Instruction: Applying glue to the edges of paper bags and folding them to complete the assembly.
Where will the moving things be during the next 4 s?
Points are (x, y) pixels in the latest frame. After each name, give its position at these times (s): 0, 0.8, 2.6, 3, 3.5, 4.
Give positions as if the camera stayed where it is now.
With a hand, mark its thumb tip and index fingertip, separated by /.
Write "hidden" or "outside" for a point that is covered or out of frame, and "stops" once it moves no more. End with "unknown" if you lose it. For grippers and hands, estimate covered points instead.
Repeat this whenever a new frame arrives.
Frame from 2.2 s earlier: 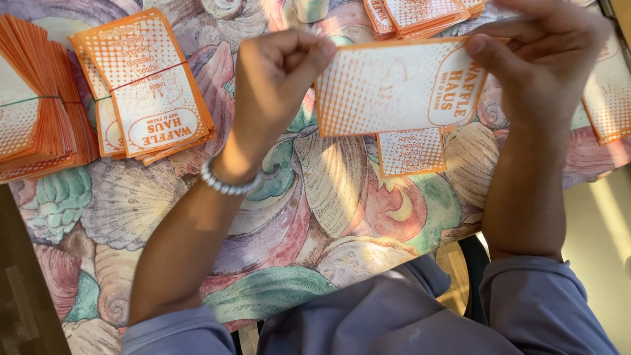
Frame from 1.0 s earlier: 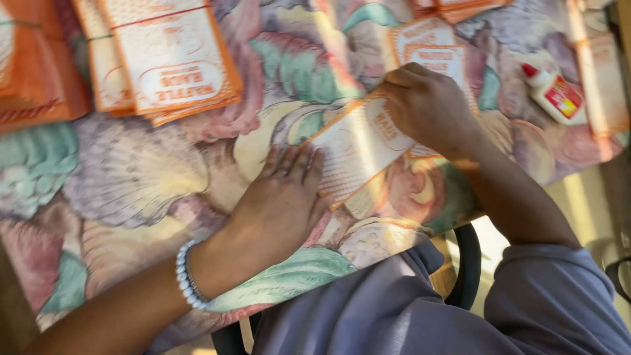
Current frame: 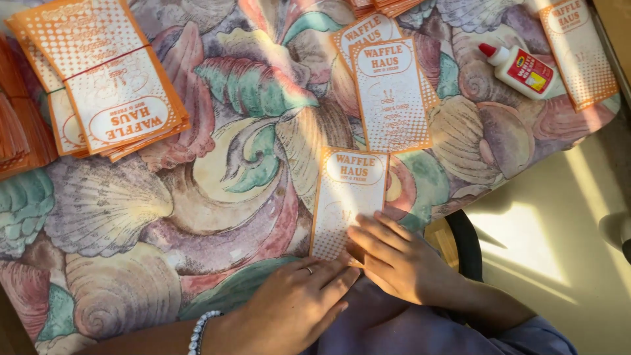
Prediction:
orange and white Waffle Haus paper bag: (348, 205) (569, 50) stops
stack of orange and white paper bags: (394, 5) (394, 5) (394, 5) (394, 5) (394, 5) outside
left hand: (347, 303)/(358, 271) (335, 134)/(338, 128) (346, 16)/(347, 11) outside (285, 6)/(284, 12) (242, 41)/(239, 45)
right hand: (359, 264)/(363, 258) (607, 73)/(607, 58) outside (405, 8)/outside outside unknown

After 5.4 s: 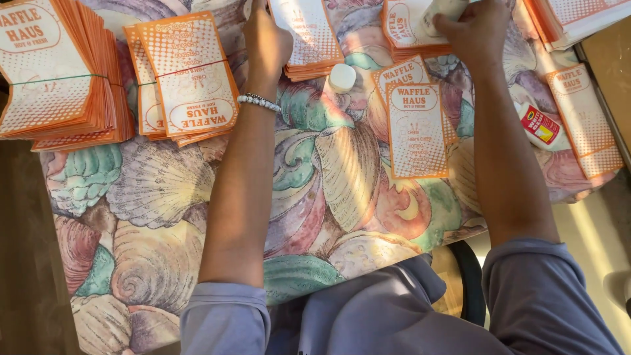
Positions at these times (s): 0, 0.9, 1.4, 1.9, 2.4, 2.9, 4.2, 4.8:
orange and white Waffle Haus paper bag: (416, 130) (416, 130) (434, 124) (435, 125) (432, 115) (427, 123) (424, 136) (424, 135)
white glue bottle with red nozzle: (538, 123) (538, 123) (538, 123) (538, 123) (538, 123) (538, 123) (538, 123) (618, 126)
small white-capped bottle: (341, 79) (341, 79) (341, 79) (341, 79) (341, 79) (348, 74) (308, 36) (308, 36)
clear bottle with green cap: (445, 13) (432, 29) hidden hidden hidden hidden hidden hidden
stack of orange and white paper bags: (305, 34) (320, 41) stops
left hand: (267, 37)/outside (400, 138)/(408, 131) (417, 159)/(424, 136) (415, 163)/(423, 137) (418, 130)/(436, 127) (377, 83)/(363, 49) (407, 161)/(427, 140) (411, 177)/(434, 149)
right hand: (436, 19)/(458, 24) (429, 116)/(445, 86) (452, 151)/(477, 128) (463, 151)/(472, 150) (438, 166)/(443, 159) (452, 169)/(432, 149) (509, 147)/(528, 120) outside

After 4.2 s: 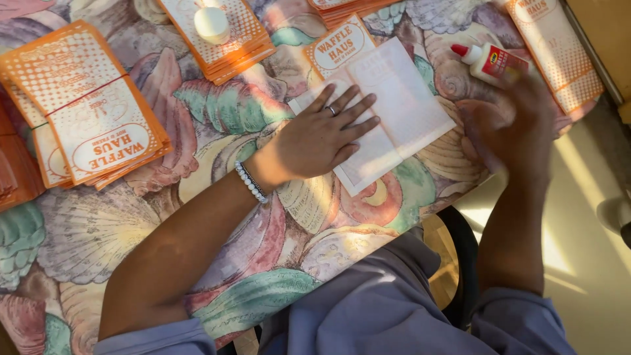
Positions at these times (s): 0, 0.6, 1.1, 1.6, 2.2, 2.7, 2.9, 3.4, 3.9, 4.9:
white glue bottle with red nozzle: (498, 64) (592, 60) (424, 155) (422, 162) (428, 168) (420, 175) (456, 148) (439, 166) (425, 178) (443, 163)
left hand: (362, 147)/(381, 118) (369, 165)/(389, 127) (352, 175)/(387, 135) (345, 185)/(384, 140) stops
right hand: (473, 106)/(488, 72) (627, 79)/(610, 54) (405, 154)/(423, 136) (399, 168)/(440, 157) (414, 166)/(469, 165) (405, 169)/(451, 153) (439, 147)/(489, 156) (420, 157)/(448, 156) (407, 178)/(458, 175) (429, 159)/(480, 166)

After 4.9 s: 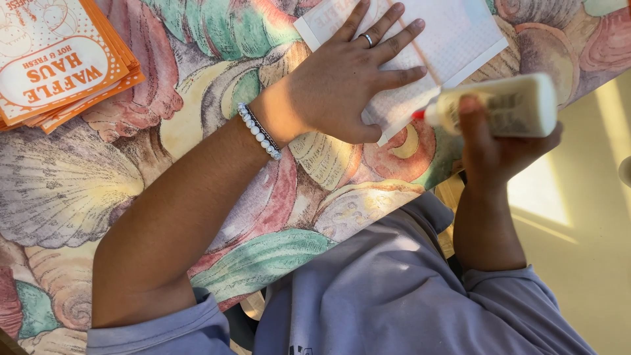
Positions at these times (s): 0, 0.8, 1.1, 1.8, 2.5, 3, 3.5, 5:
orange and white Waffle Haus paper bag: (405, 47) (401, 52) (400, 60) (410, 47) (403, 46) stops
white glue bottle with red nozzle: (493, 107) (568, 81) (613, 81) (609, 99) (509, 121) (517, 110) (520, 108) (580, 66)
left hand: (376, 133)/(424, 71) (389, 136)/(426, 68) (377, 99)/(424, 65) (408, 103)/(425, 50) (410, 129)/(432, 86) stops
right hand: (473, 102)/(539, 111) (557, 69)/(595, 80) outside/(624, 72) (548, 103)/(586, 103) (468, 125)/(535, 126) (478, 115)/(534, 114) (484, 109)/(560, 114) (544, 66)/(616, 74)

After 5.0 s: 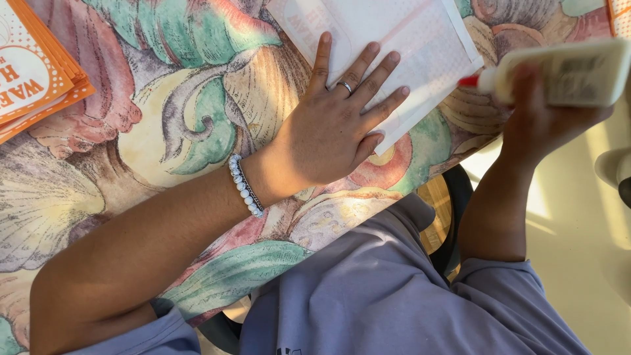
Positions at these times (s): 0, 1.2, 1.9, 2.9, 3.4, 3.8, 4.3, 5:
orange and white Waffle Haus paper bag: (380, 54) (391, 66) (402, 71) (409, 83) (383, 126) (399, 160) (395, 99) (392, 128)
white glue bottle with red nozzle: (557, 75) (571, 35) outside stops
left hand: (385, 138)/(410, 91) (380, 133)/(403, 120) (348, 133)/(389, 144) (367, 151)/(395, 157) (335, 78)/(391, 100) (389, 117)/(403, 125) (367, 67)/(348, 101) (382, 73)/(387, 58)
right hand: (525, 67)/(595, 78) (540, 21)/(565, 19) (441, 49)/outside (439, 18)/(457, 8) (449, 82)/(436, 81) (449, 132)/(446, 96) (419, 101)/outside (441, 65)/outside

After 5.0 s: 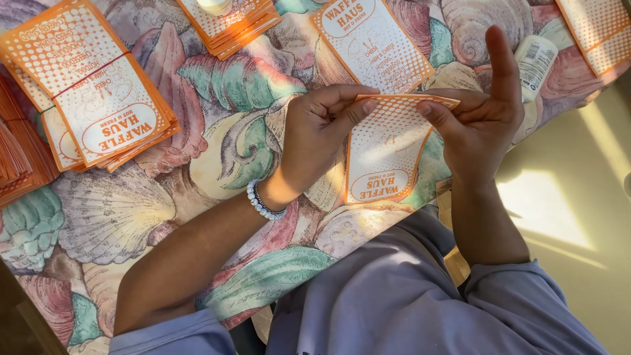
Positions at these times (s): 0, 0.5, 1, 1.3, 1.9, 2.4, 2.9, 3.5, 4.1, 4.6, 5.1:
orange and white Waffle Haus paper bag: (388, 146) (389, 146) (382, 147) (384, 143) (388, 127) (408, 123) (405, 114) (406, 120) (402, 170) (388, 176) (394, 172)
left hand: (374, 104)/(377, 95) (370, 104)/(369, 93) (359, 98)/(360, 89) (356, 93)/(358, 85) (359, 94)/(361, 90) (362, 99)/(362, 92) (356, 95)/(354, 88) (356, 95)/(356, 89) (366, 205)/(370, 164) (364, 215)/(367, 171) (356, 214)/(356, 171)
right hand: (423, 98)/(496, 39) (432, 94)/(506, 39) (426, 95)/(491, 35) (423, 96)/(490, 34) (407, 127)/(453, 48) (441, 129)/(467, 54) (461, 95)/(517, 48) (467, 93)/(513, 55) (426, 121)/(424, 114) (386, 151)/(386, 150) (423, 131)/(419, 135)

